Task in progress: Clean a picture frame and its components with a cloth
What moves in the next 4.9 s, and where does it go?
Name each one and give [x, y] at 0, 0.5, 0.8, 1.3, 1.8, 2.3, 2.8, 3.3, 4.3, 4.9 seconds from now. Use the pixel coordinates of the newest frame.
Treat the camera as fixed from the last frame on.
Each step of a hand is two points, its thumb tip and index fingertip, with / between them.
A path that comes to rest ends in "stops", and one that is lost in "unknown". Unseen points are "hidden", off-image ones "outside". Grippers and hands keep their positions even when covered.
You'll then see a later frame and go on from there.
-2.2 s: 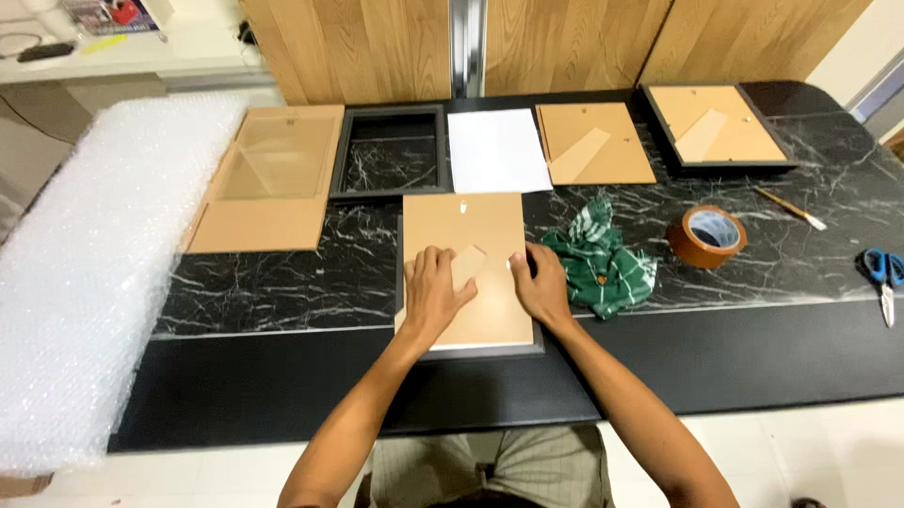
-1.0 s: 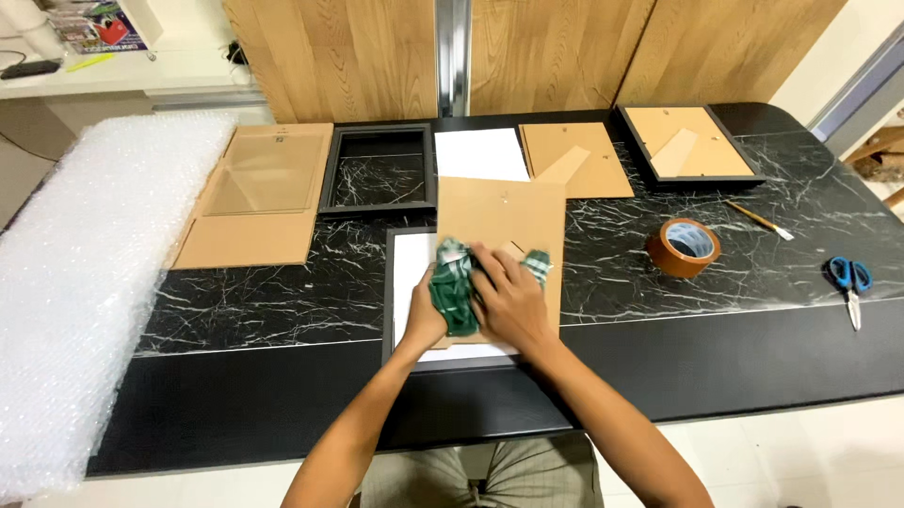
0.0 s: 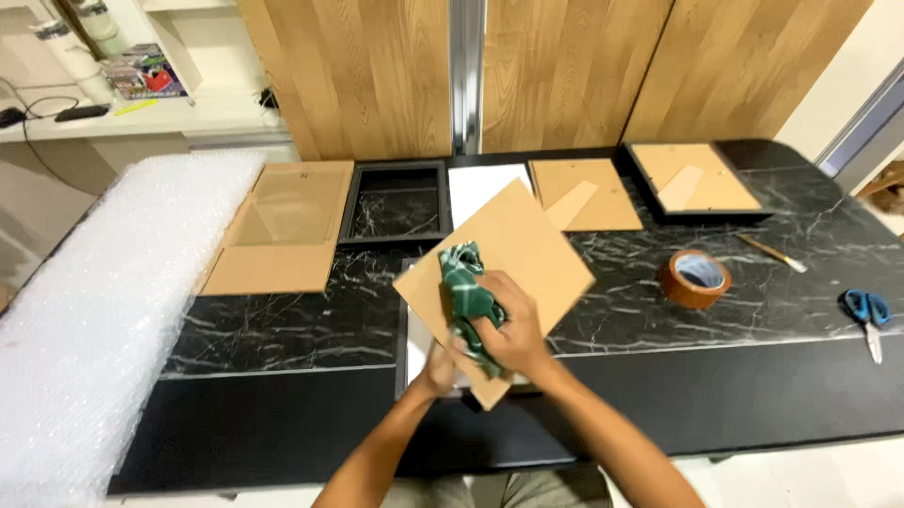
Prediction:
brown backing board with stand: [497, 282] [450, 266] [417, 241] [490, 223] [618, 195] [597, 197] [588, 197] stops
green plaid cloth: [470, 299] [474, 267] [453, 330] [581, 305] [581, 305] [581, 305] [581, 305] [564, 312] [533, 278] [518, 280]
white paper sheet: [421, 339] [421, 339] [421, 339] [421, 339] [421, 339] [421, 339] [421, 339] [421, 339] [421, 339] [394, 281]
left hand: [466, 324]/[477, 334] [389, 304]/[433, 284] [378, 298]/[406, 276] [483, 287]/[489, 247] [568, 247]/[558, 220] [564, 234]/[562, 219] [560, 234]/[556, 217] [490, 261]/[485, 252] [422, 301]/[407, 273] [422, 297]/[404, 260]
right hand: [465, 306]/[464, 285] [486, 295]/[480, 266] [467, 351]/[459, 339] [503, 343]/[530, 280] [663, 237]/[672, 234] [643, 223]/[648, 220] [633, 228]/[641, 227] [557, 334]/[549, 287] [551, 279]/[547, 257] [531, 284]/[526, 268]

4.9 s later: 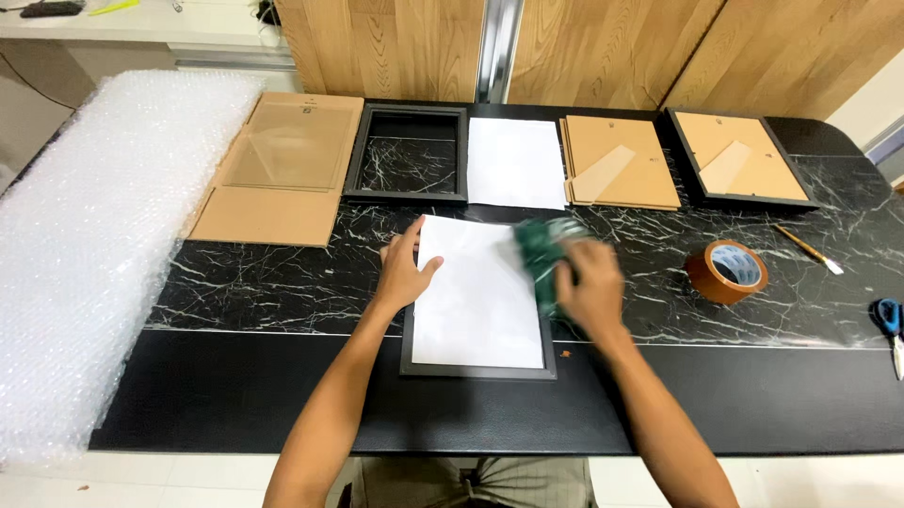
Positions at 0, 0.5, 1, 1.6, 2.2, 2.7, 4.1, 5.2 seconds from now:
green plaid cloth: [548, 257] [486, 264] [473, 272] [599, 280] [658, 297] [658, 297] [606, 266] [597, 273]
white paper sheet: [476, 294] [476, 301] [474, 301] [476, 288] [508, 250] [530, 251] [514, 166] [514, 166]
left hand: [439, 263]/[421, 220] [437, 267]/[434, 240] [422, 258]/[433, 239] [427, 247]/[439, 227] [443, 227]/[434, 201] [481, 255]/[464, 229] [447, 214]/[445, 197] [414, 256]/[406, 239]
right hand: [561, 262]/[559, 245] [494, 258]/[492, 244] [490, 267]/[487, 248] [609, 280]/[616, 259] [552, 273]/[555, 253] [581, 258]/[582, 243] [617, 288]/[615, 249] [524, 266]/[547, 248]

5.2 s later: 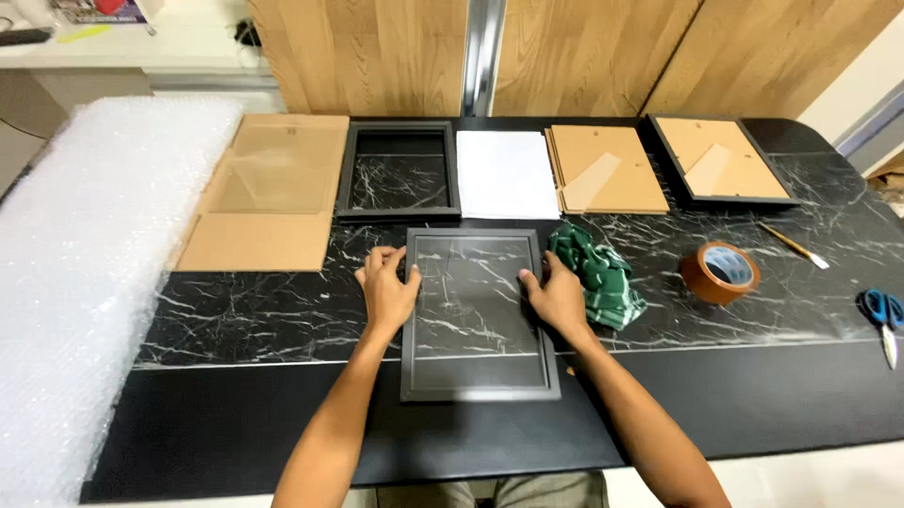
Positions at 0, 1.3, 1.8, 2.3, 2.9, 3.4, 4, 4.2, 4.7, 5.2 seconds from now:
green plaid cloth: [599, 277] [599, 277] [599, 277] [590, 282] [461, 208] [533, 284] [551, 311] [537, 302] [582, 273] [563, 274]
clear glass pane: [477, 313] [483, 299] [480, 291] [509, 274] [513, 286] [493, 275] [492, 265] [475, 247] [496, 267] [529, 242]
left hand: [414, 271]/[404, 253] [423, 248]/[417, 227] [420, 239]/[417, 218] [448, 259]/[466, 254] [439, 271]/[468, 267] [432, 255]/[449, 254] [424, 256]/[443, 250] [401, 250]/[418, 240] [419, 251]/[436, 246] [487, 282]/[487, 253]
right hand: [526, 274]/[547, 255] [533, 250]/[539, 241] [536, 265]/[528, 262] [587, 293]/[594, 262] [479, 226]/[458, 207] [549, 258]/[536, 263] [546, 289]/[540, 285] [563, 278]/[544, 286] [602, 237]/[580, 246] [573, 249]/[569, 251]

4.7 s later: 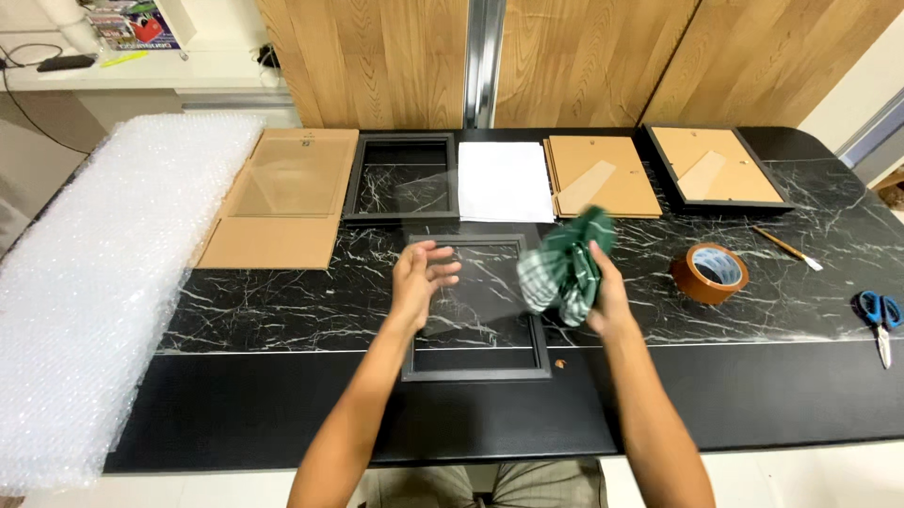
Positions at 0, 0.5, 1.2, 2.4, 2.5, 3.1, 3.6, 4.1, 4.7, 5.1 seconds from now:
green plaid cloth: [565, 268] [548, 270] [556, 262] [369, 215] [358, 211] [335, 202] [340, 194] [307, 207] [402, 218] [434, 214]
clear glass pane: [483, 261] [512, 238] [521, 289] [329, 174] [299, 175] [290, 177] [287, 180] [296, 175] stops
dark gray picture frame: [473, 305] [473, 305] [473, 305] [473, 305] [473, 305] [473, 305] [473, 305] [473, 305] [473, 305] [489, 320]
left hand: [413, 248]/[429, 244] [473, 275]/[476, 249] [441, 281]/[447, 274] [330, 237]/[320, 210] [306, 232]/[308, 208] [292, 219]/[295, 203] [292, 224]/[297, 209] [292, 225]/[284, 207] [386, 252]/[383, 256] [436, 274]/[431, 264]
right hand: [583, 233]/[565, 243] [557, 245]/[555, 249] [598, 219]/[581, 235] [376, 182]/[388, 190] [348, 178]/[361, 187] [326, 173]/[346, 180] [328, 162]/[351, 165] [315, 223]/[324, 219] [418, 234]/[412, 204] [453, 244]/[441, 204]

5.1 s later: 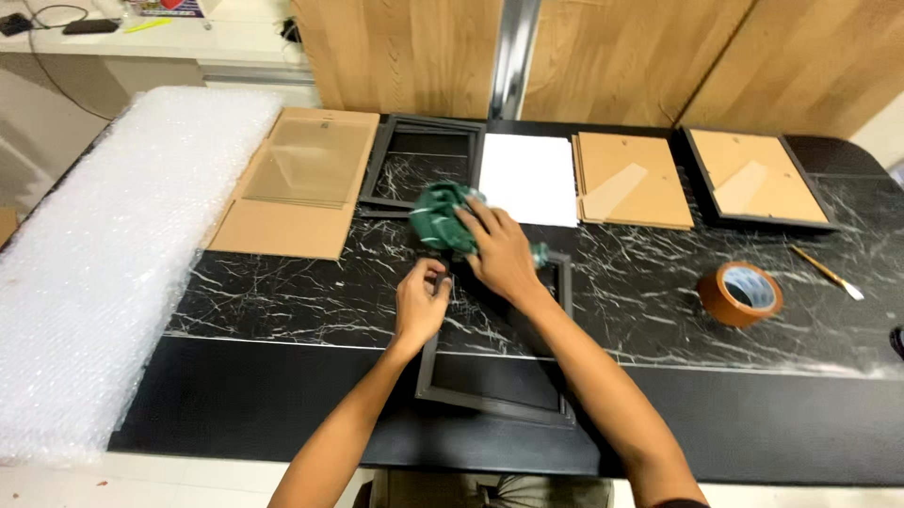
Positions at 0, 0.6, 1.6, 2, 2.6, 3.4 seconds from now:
green plaid cloth: [449, 220] [587, 236] [611, 323] [521, 307] [629, 280] [574, 252]
dark gray picture frame: [499, 333] [501, 298] [539, 188] [575, 265] [569, 224] [497, 184]
left hand: [446, 282]/[442, 271] [434, 269]/[422, 249] [433, 201]/[415, 182] [490, 253]/[472, 235] [394, 223]/[430, 204] [468, 270]/[479, 270]
right hand: [467, 251]/[457, 210] [594, 212]/[566, 222] [637, 278]/[610, 283] [511, 307]/[513, 317] [633, 284]/[638, 270] [549, 247]/[537, 278]

